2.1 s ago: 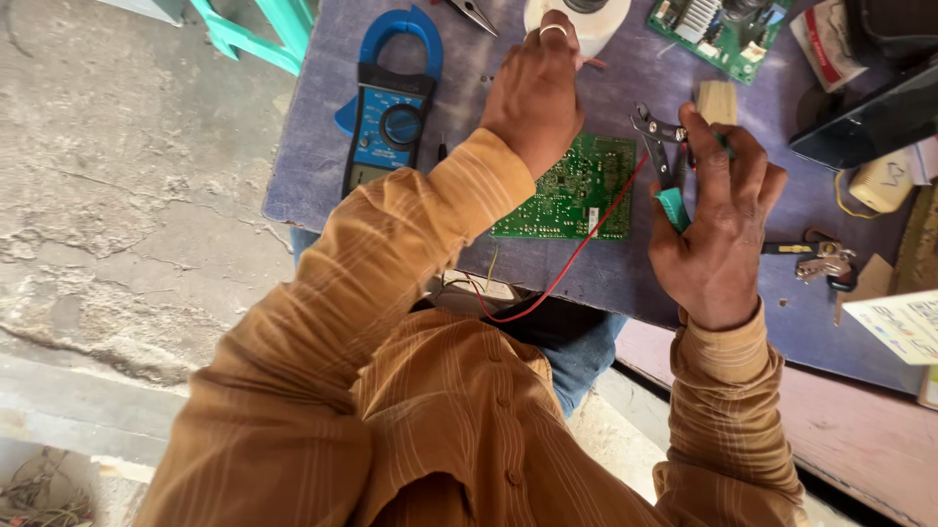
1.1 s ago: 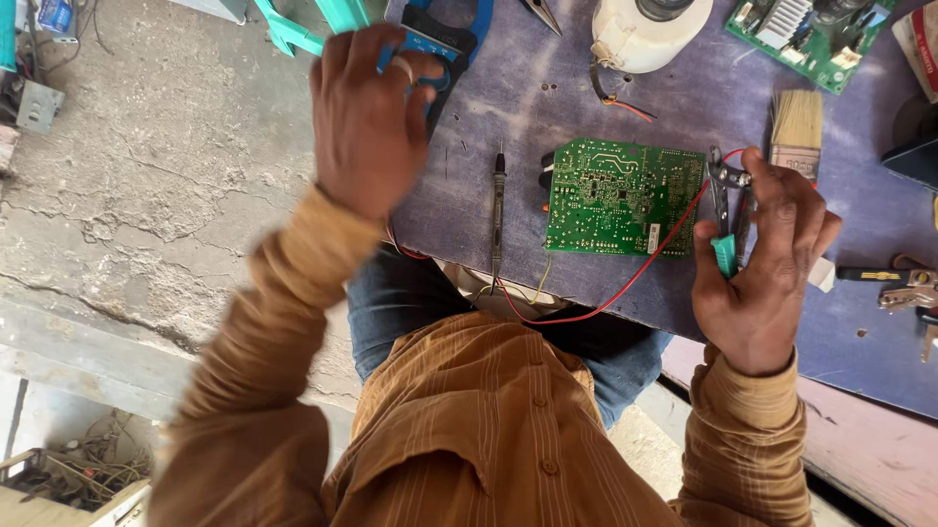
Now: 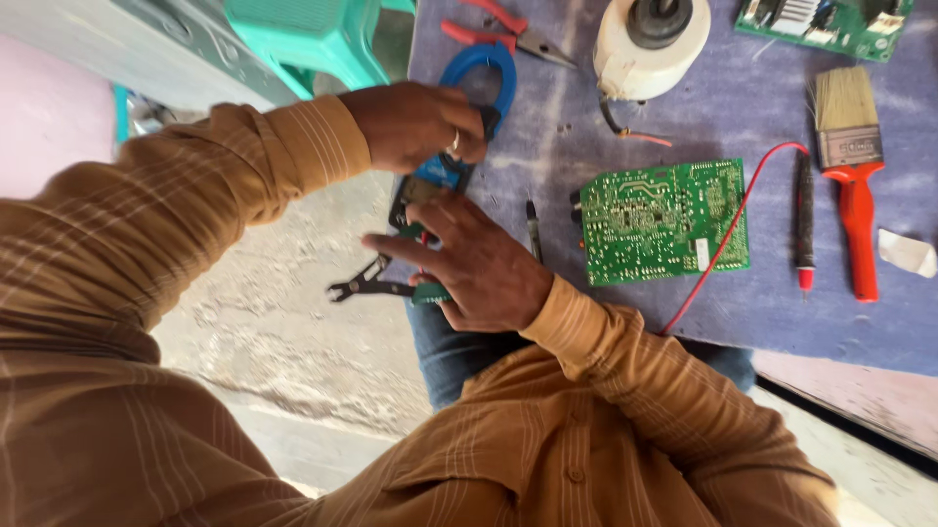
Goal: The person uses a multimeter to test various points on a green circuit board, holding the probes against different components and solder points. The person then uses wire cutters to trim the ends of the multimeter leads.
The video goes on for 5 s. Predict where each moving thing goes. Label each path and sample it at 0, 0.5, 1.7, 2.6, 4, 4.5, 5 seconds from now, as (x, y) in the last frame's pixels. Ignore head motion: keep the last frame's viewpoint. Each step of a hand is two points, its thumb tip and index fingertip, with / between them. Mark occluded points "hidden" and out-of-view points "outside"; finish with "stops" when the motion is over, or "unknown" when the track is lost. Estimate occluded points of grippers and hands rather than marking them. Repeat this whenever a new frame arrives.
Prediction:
blue and black clamp multimeter: (457, 141) (442, 139) (473, 100) stops
green-handled wire cutters: (396, 277) (393, 279) (421, 333) (772, 345) hidden hidden (794, 79)
bundle of thin motor wires: (624, 132) (624, 132) (624, 132) (633, 113) hidden hidden (663, 35)
left hand: (429, 153)/(474, 155) (446, 150)/(422, 153) (533, 89)/(548, 80) (634, 122)/(633, 108) unknown
right hand: (418, 286)/(363, 239) (416, 286)/(367, 244) (459, 334)/(405, 301) (744, 351)/(789, 293) unknown

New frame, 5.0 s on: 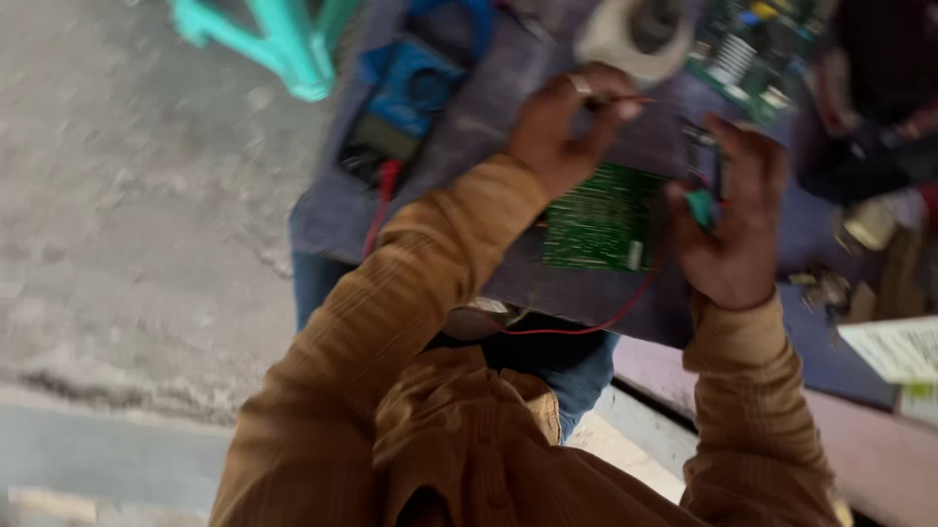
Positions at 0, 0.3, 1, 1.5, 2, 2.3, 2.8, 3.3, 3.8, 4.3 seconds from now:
green-handled wire cutters: (701, 176) (655, 149) (633, 151) (634, 153) (639, 153) (645, 153) (655, 152) (659, 153) (698, 158) (663, 167)
bundle of thin motor wires: (613, 100) (609, 110) (616, 104) (614, 105) (607, 109) (607, 109) (594, 113) (602, 104) (607, 94) (597, 92)
left hand: (626, 93)/(630, 83) (612, 105)/(609, 98) (610, 111)/(605, 106) (604, 113)/(606, 107) (616, 122)/(609, 109) (634, 147)/(619, 105) (633, 141)/(597, 118) (600, 124)/(605, 106) (594, 92)/(601, 94) (572, 84)/(578, 80)
right hand: (687, 208)/(717, 158) (645, 184)/(685, 122) (624, 181)/(660, 129) (627, 180)/(654, 125) (644, 187)/(651, 120) (634, 176)/(646, 130) (639, 178)/(646, 137) (644, 182)/(647, 135) (662, 178)/(659, 150) (675, 201)/(681, 116)

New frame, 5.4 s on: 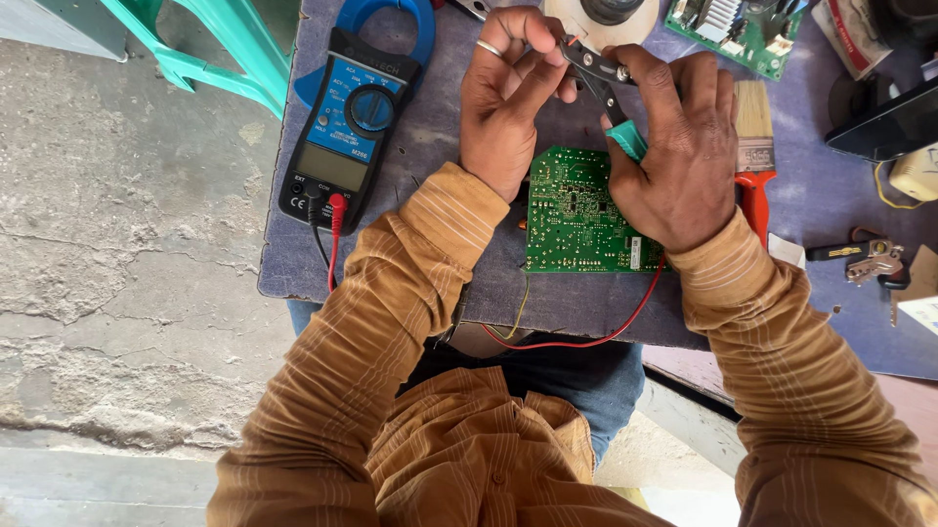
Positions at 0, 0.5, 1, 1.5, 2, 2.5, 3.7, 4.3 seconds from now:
green-handled wire cutters: (605, 92) (614, 94) (622, 94) (632, 97) (632, 95) (658, 80) (673, 112) (775, 98)
bundle of thin motor wires: (558, 51) (556, 52) (561, 50) (574, 55) (575, 56) (539, 82) hidden (555, 80)
left hand: (561, 62)/(547, 56) (561, 62)/(547, 57) (588, 74)/(567, 40) (634, 107)/(571, 81) (633, 108)/(567, 89) (621, 70)/(560, 82) unknown
right hand: (624, 128)/(623, 63) (638, 140)/(621, 67) (637, 132)/(629, 59) (628, 123)/(625, 60) (626, 124)/(626, 65) (644, 119)/(656, 41) (658, 134)/(679, 82) (750, 80)/(770, 43)

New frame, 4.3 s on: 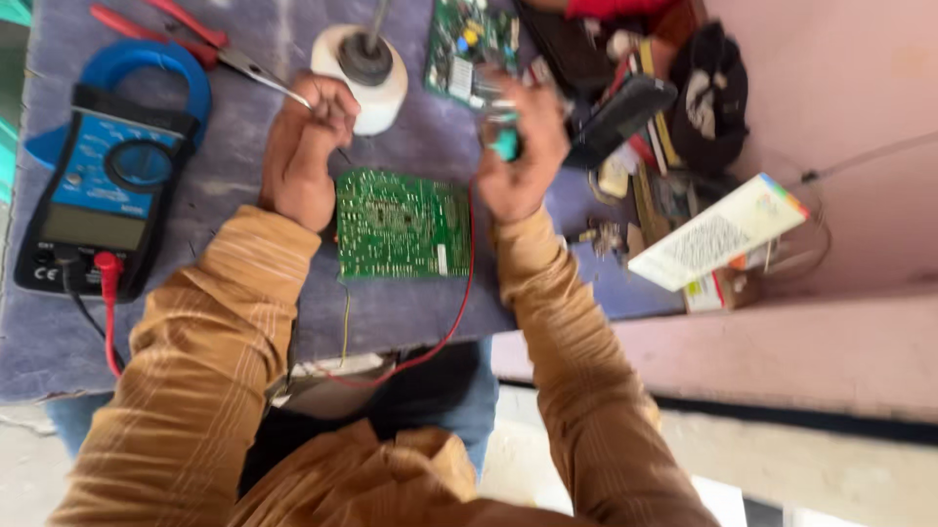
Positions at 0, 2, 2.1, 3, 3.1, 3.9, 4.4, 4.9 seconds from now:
green-handled wire cutters: (503, 129) (486, 144) (479, 137) (517, 115) (508, 114) (409, 136) (384, 133) (384, 133)
bundle of thin motor wires: (337, 124) (325, 129) (325, 129) (321, 120) (325, 121) (330, 97) stops
right hand: (485, 118)/(487, 91) (467, 131)/(470, 107) (471, 129)/(475, 106) (481, 118)/(469, 114) (469, 127)/(468, 97) (423, 170)/(411, 93) (404, 172)/(388, 98) (391, 165)/(387, 102)

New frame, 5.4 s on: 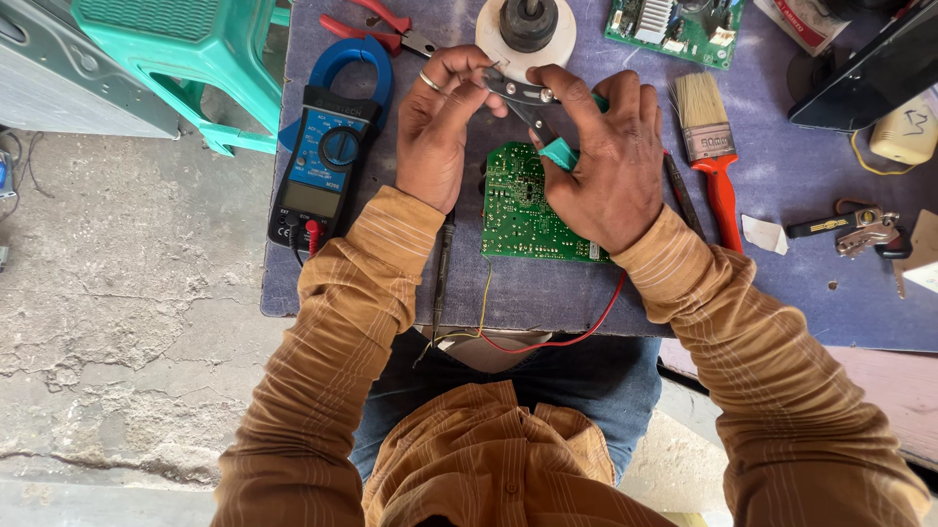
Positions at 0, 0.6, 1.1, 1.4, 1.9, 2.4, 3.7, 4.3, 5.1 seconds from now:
green-handled wire cutters: (538, 108) (544, 104) (544, 105) (541, 105) (546, 104) (557, 107) (633, 71) (633, 79) (632, 97)
bundle of thin motor wires: (485, 73) (485, 72) (486, 73) (486, 71) (487, 70) (485, 88) (485, 95) (472, 79) (469, 83)
left hand: (481, 83)/(490, 69) (478, 79)/(486, 66) (489, 83)/(492, 72) (488, 80)/(492, 75) (490, 78)/(494, 72) (541, 126)/(514, 87) (540, 73)/(477, 113) (516, 87)/(478, 100) (512, 96)/(481, 96)
right hand: (546, 142)/(541, 72) (545, 137)/(542, 64) (542, 137)/(540, 70) (556, 141)/(547, 71) (568, 147)/(546, 68) (560, 132)/(554, 71) (595, 109)/(607, 46) (599, 97)/(619, 38) (640, 129)/(660, 73)

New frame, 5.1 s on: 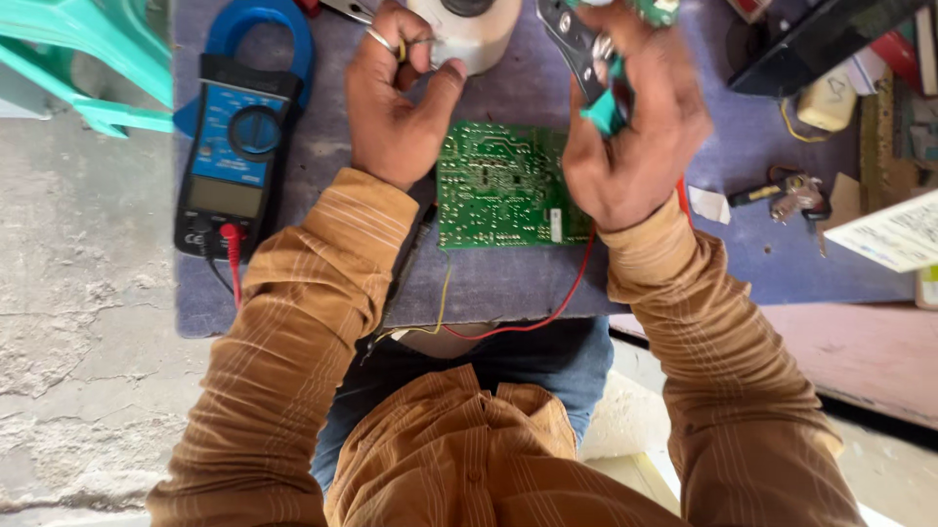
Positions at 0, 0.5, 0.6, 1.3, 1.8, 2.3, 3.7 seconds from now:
green-handled wire cutters: (589, 66) (636, 103) (624, 95) outside (748, 4) outside (794, 57)
bundle of thin motor wires: (407, 48) (403, 57) (403, 53) (421, 57) (436, 58) (444, 63) (470, 32)
left hand: (457, 64)/(422, 63) (454, 71)/(413, 79) (457, 71)/(419, 70) (408, 64)/(434, 68) (419, 54)/(442, 66) (427, 55)/(450, 65) (791, 159)/(912, 70)
right hand: (597, 101)/(619, 38) (607, 84)/(629, 57) (601, 88)/(617, 48) outside (701, 13)/outside (726, 24)/outside (794, 123)/(696, 32)

